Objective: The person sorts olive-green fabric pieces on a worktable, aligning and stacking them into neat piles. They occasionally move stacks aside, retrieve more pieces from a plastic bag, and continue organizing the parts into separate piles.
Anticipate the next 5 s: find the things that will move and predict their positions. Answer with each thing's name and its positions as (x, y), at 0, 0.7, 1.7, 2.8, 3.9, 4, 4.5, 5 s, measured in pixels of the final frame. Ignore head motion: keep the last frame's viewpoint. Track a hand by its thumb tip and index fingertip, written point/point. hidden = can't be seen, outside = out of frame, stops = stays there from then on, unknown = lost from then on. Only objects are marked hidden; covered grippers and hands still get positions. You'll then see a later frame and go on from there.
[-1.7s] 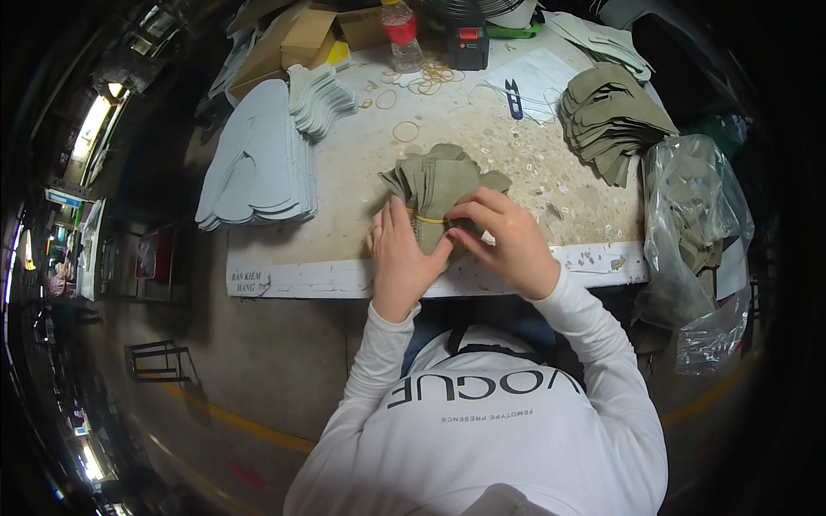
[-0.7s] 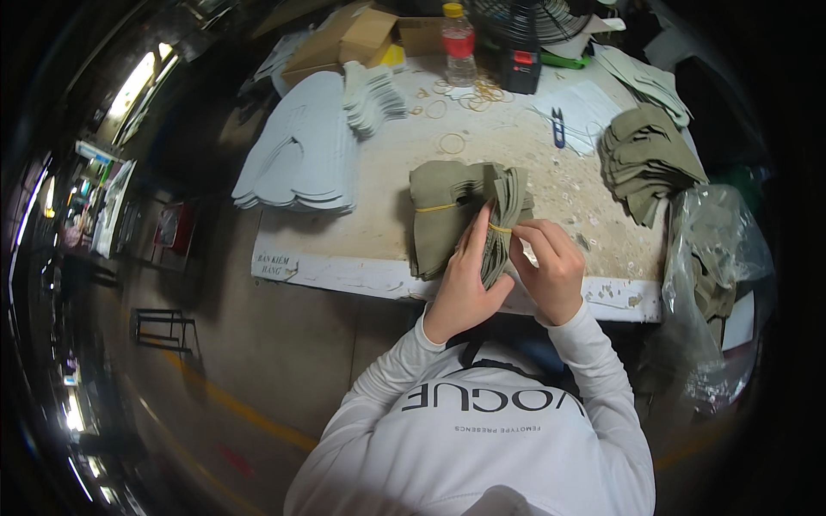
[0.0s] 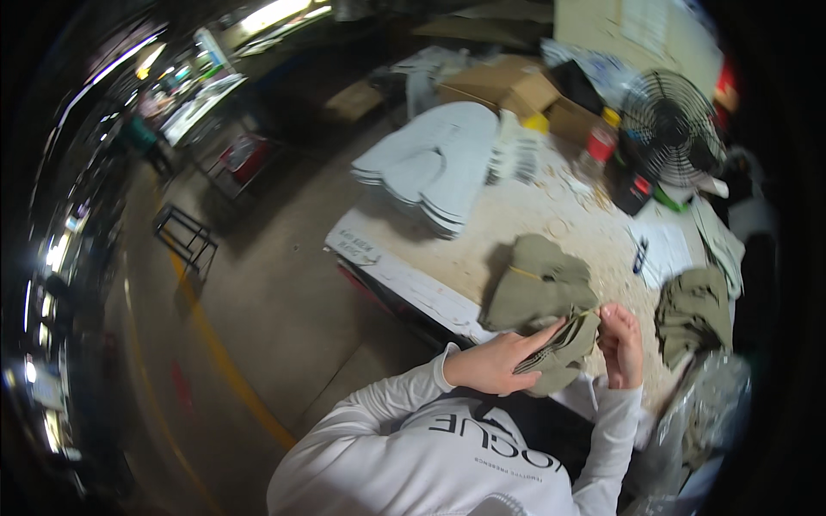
stack of small olive fabric pieces: (563, 351) (484, 303) (509, 284) (549, 277) (572, 288) (584, 292) (600, 219) (562, 213)
stack of small olive fabric pieces: (568, 357) (484, 312) (511, 293) (527, 302) (532, 309) (537, 310) (461, 270) (482, 262)
left hand: (533, 377)/(562, 312) (457, 303)/(473, 277) (477, 284)/(498, 260) (531, 308)/(527, 268) (536, 315)/(530, 273) (536, 316)/(534, 274) (432, 275)/(456, 257) (479, 262)/(477, 220)
right hand: (602, 309)/(597, 315) (590, 222)/(594, 223) (577, 286)/(574, 266) (550, 322)/(563, 288) (577, 316)/(584, 282) (593, 309)/(597, 279) (618, 211)/(614, 196) (582, 233)/(590, 216)

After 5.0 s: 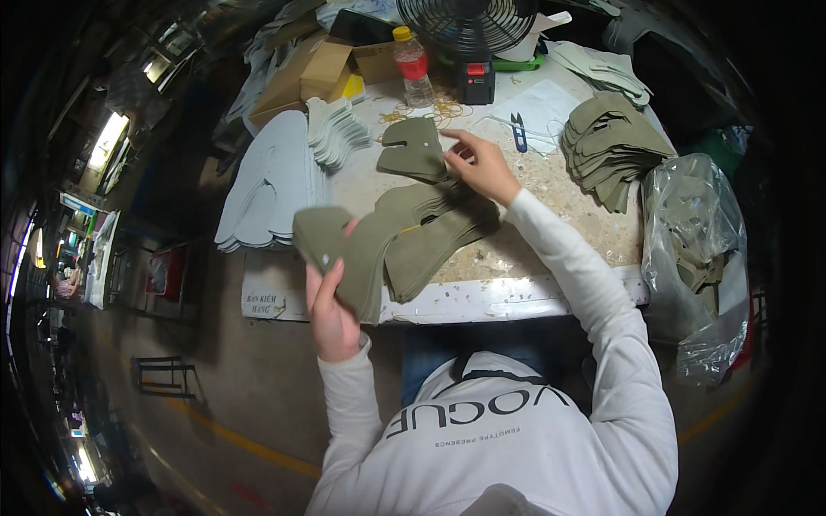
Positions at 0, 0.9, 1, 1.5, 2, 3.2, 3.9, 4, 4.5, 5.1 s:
yellow rubber band: (409, 230) (409, 230) (409, 230) (409, 230) (410, 236) (396, 256) (411, 276) (416, 259) (435, 184) (451, 120)
stack of small olive fabric pieces: (346, 255) (462, 136) (462, 136) (474, 131) (470, 135) (463, 141) stops
stack of long forked olive fabric pieces: (430, 232) (430, 232) (430, 232) (430, 232) (436, 230) (417, 231) (424, 232) (432, 228) (416, 265) (387, 247)
stack of long forked olive fabric pieces: (432, 237) (432, 237) (432, 237) (432, 237) (439, 236) (422, 234) (427, 237) (435, 231) (421, 272) (390, 270)
left hand: (343, 258)/(325, 220) (372, 227)/(364, 217) (370, 218)/(353, 204) (371, 232)/(367, 233) (418, 242)/(410, 229) (425, 272)/(399, 233) (424, 269)/(406, 244) (432, 269)/(415, 244) (391, 284)/(398, 259) (354, 263)/(373, 234)
right hand: (442, 155)/(442, 133) (488, 119)/(480, 131) (487, 121)/(485, 130) (480, 105)/(486, 103) (479, 144)/(480, 122) (427, 272)/(413, 250) (423, 294)/(429, 284) (416, 290)/(425, 280) (466, 182)/(473, 182) (411, 257)/(398, 227)

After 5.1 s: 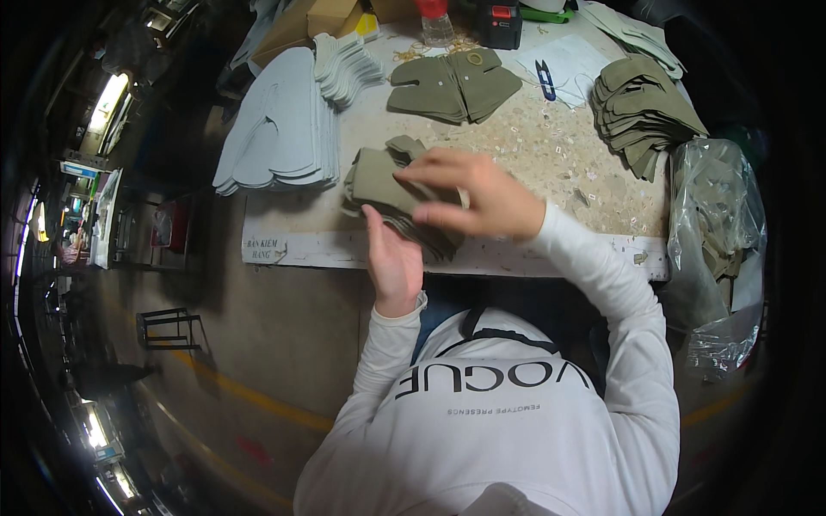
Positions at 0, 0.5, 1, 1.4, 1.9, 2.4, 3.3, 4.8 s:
stack of long forked olive fabric pieces: (398, 187) (414, 175) (416, 175) (414, 175) (411, 181) (482, 153) (361, 215) (361, 215)
stack of long forked olive fabric pieces: (400, 213) (402, 206) (401, 209) (400, 209) (399, 212) (404, 214) (249, 307) (438, 160)
left hand: (361, 204)/(384, 173) (394, 202)/(398, 176) (405, 206)/(398, 181) (417, 214)/(397, 183) (419, 229)/(396, 186) (394, 231)/(380, 185) (236, 321)/(227, 290) (384, 237)/(366, 203)
right hand: (424, 199)/(412, 166) (435, 211)/(430, 175) (440, 214)/(429, 176) (443, 220)/(429, 177) (434, 234)/(424, 182) (493, 138)/(487, 115) (439, 216)/(429, 179) (420, 240)/(392, 201)

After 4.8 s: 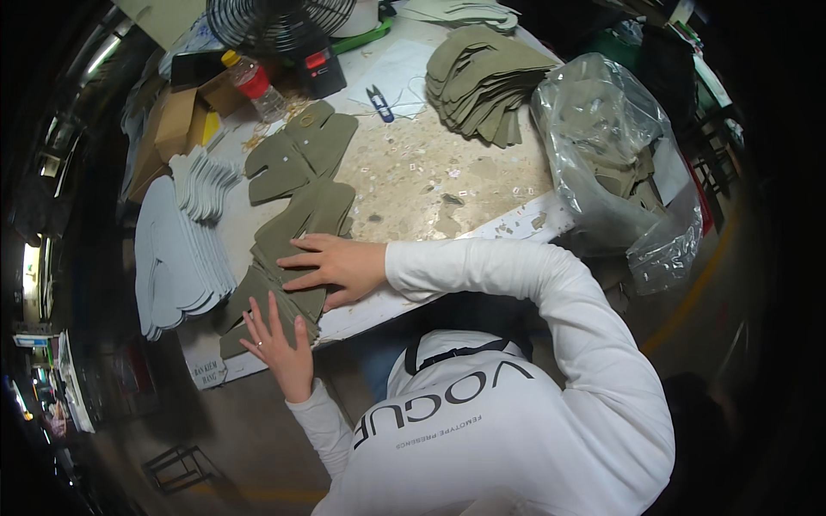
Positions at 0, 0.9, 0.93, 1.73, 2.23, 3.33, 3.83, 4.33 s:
long forked olive fabric piece: (307, 232) (295, 226) (300, 222) (480, 184) (458, 212) (454, 219) (457, 231) (452, 224)
long forked olive fabric piece: (259, 307) (263, 317) (263, 317) (379, 242) (393, 247) (379, 246) (387, 249) (387, 249)
left hand: (299, 321)/(270, 298) (269, 338)/(268, 337) (268, 337)/(267, 337) (425, 267)/(427, 260) (441, 294)/(442, 281) (437, 274)/(416, 228) (308, 267)/(302, 241) (271, 179)/(250, 181)
right hand: (330, 309)/(288, 288) (310, 219)/(311, 210) (316, 210)/(317, 202) (477, 243)/(474, 233) (472, 281)/(465, 271) (459, 241)/(446, 197) (455, 230)/(437, 198) (344, 116)/(351, 107)

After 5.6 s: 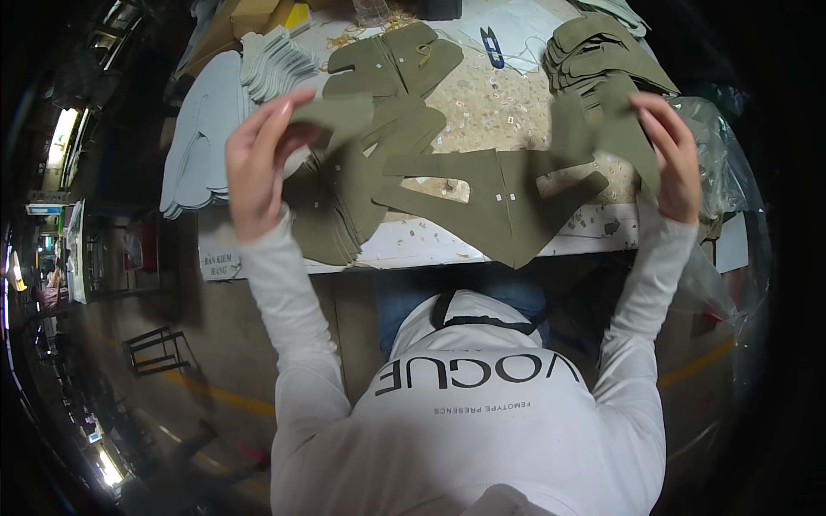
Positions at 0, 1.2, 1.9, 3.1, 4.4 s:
long forked olive fabric piece: (539, 196) (539, 196) (545, 173) (499, 209) (509, 210)
long forked olive fabric piece: (465, 200) (465, 200) (477, 185) (414, 212) (435, 229)
small notched olive fabric piece: (329, 119) (468, 226) (478, 224) (404, 217) (429, 231)
small notched olive fabric piece: (607, 126) (532, 220) (536, 209) (507, 209) (511, 208)
left hand: (280, 111)/(301, 96) (467, 250)/(467, 215) (478, 224)/(481, 204) (379, 232)/(383, 186) (405, 239)/(391, 230)
right hand: (646, 118)/(628, 101) (547, 252)/(553, 221) (535, 256)/(536, 227) (513, 222)/(508, 180) (535, 204)/(521, 168)

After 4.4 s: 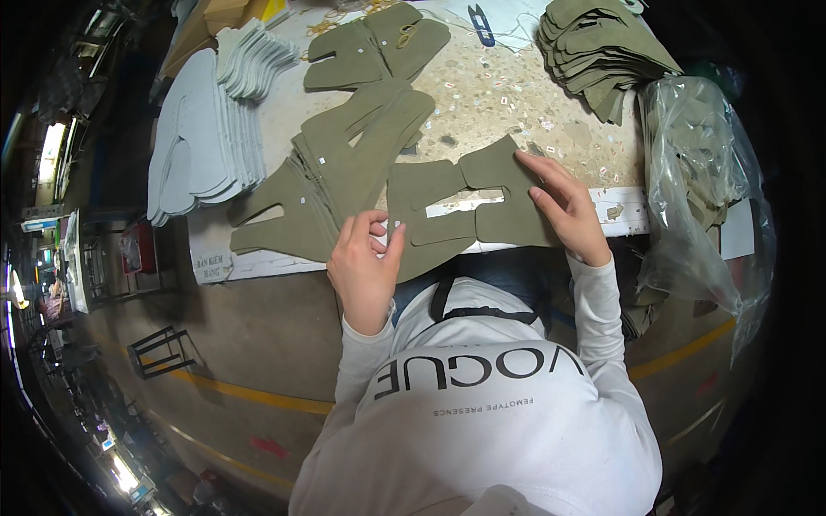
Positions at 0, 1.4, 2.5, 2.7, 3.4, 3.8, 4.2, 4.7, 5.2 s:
long forked olive fabric piece: (506, 196) (637, 191) (434, 230) (408, 232) (166, 174) (153, 179) stops
long forked olive fabric piece: (429, 219) (434, 217) (432, 236) (408, 234) (167, 177) (154, 182) stops
small notched olive fabric piece: (508, 193) (647, 191) hidden hidden hidden hidden hidden hidden hidden
long forked olive fabric piece: hidden hidden hidden hidden (363, 140) (363, 140) (363, 140) (363, 140) (381, 150)
left hand: (398, 230)/(383, 221) (400, 231)/(396, 203) (419, 247)/(420, 198) (404, 232)/(427, 178) (174, 182)/(170, 153) (200, 160)/(187, 156) (337, 168)/(319, 169) (366, 198)/(346, 181) (338, 208)/(334, 199)
right hand: (534, 189)/(517, 151) (665, 197)/(660, 159) (477, 186)/(460, 161) (507, 151)/(496, 132) (503, 161)/(493, 148) (502, 163)/(493, 148) (501, 165)/(491, 150) (496, 169)/(488, 153) (380, 189)/(368, 204)

